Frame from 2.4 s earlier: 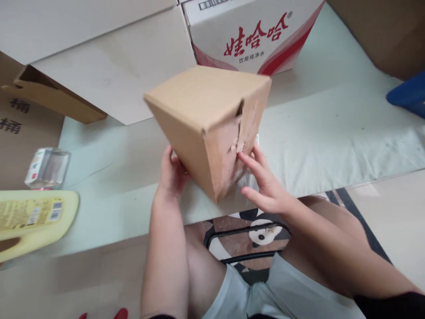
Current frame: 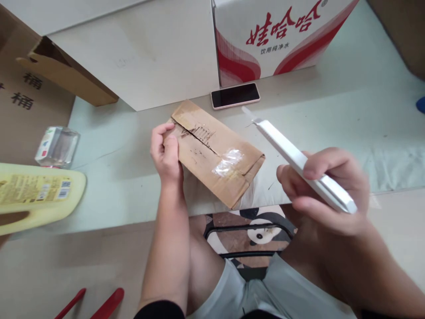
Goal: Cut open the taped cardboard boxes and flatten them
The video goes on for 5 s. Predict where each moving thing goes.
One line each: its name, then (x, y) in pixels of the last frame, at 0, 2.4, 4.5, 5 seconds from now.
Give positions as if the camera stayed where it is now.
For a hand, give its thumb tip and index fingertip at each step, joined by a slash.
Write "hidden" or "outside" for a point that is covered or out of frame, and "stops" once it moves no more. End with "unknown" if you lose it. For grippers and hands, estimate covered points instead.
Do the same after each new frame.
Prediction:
small brown cardboard box: (214, 152) (202, 174) (239, 140) (219, 146)
white utility knife: (299, 161) (271, 147) hidden hidden
left hand: (170, 136)/(173, 128) (131, 136)/(149, 155) unknown
right hand: (294, 205)/(302, 183) (263, 160)/(259, 155) (299, 140)/(288, 145) (294, 138)/(281, 141)

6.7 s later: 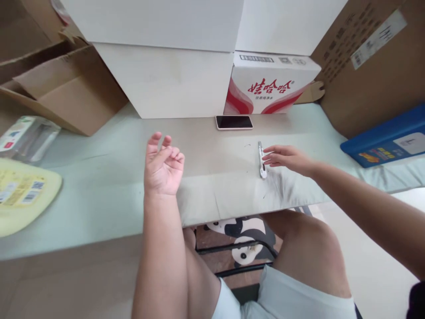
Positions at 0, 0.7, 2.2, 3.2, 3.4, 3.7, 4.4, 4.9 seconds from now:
small brown cardboard box: (66, 91) (73, 92) (226, 171) (235, 180) (236, 173) (240, 172) (237, 173) (239, 176)
left hand: (174, 148)/(155, 137) (82, 166)/(61, 159) (192, 134)/(198, 139) (235, 145)/(232, 134) (242, 149)/(235, 144) (239, 149)/(238, 149) (238, 151)/(235, 150) (233, 152)/(232, 150)
right hand: (265, 157)/(262, 155) (66, 128)/(27, 94) (287, 183)/(277, 157) (293, 190)/(278, 181) (294, 191)/(280, 185) (298, 194)/(286, 190) (299, 193)/(288, 193) (318, 193)/(290, 178)

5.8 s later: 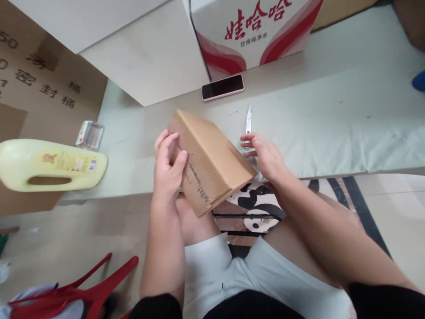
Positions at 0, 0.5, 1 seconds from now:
small brown cardboard box: (211, 161) (207, 147) (213, 149)
right hand: (251, 136)/(238, 145) (259, 139)/(231, 140) (248, 146)/(231, 139)

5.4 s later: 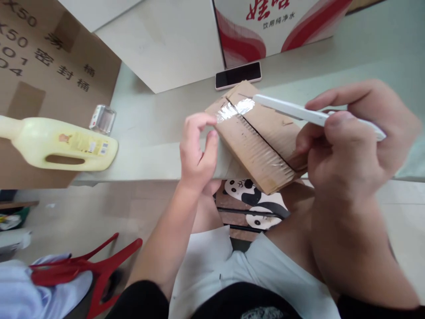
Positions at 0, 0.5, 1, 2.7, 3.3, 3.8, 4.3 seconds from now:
small brown cardboard box: (259, 137) (259, 139) (251, 136) (250, 150) (221, 141) (229, 113) (224, 115)
white utility knife: (315, 117) (302, 120) (271, 126) hidden (270, 97) stops
left hand: (218, 132)/(217, 122) (222, 126)/(223, 114) (220, 127)/(222, 115) (204, 138)/(207, 126) unknown
right hand: (320, 120)/(301, 120) (318, 98)/(285, 121) (272, 125)/(261, 122) unknown

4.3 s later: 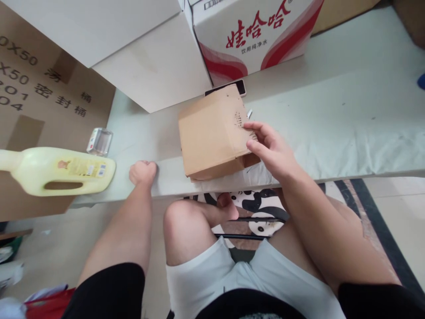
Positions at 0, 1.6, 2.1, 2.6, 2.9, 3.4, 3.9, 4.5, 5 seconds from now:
small brown cardboard box: (214, 133) (219, 136) (214, 144) (195, 163) (201, 162) (199, 165) (201, 153) (210, 119) (266, 109)
left hand: (153, 168)/(153, 168) (172, 163)/(151, 143) (175, 169)/(176, 160) unknown
right hand: (243, 143)/(242, 128) (245, 148)/(248, 128) (251, 132)/(251, 122) (247, 143)/(241, 132) (252, 135)/(248, 137) (255, 139)/(255, 144) (264, 129)/(262, 125) (239, 134)/(248, 143) (288, 145)/(307, 158)

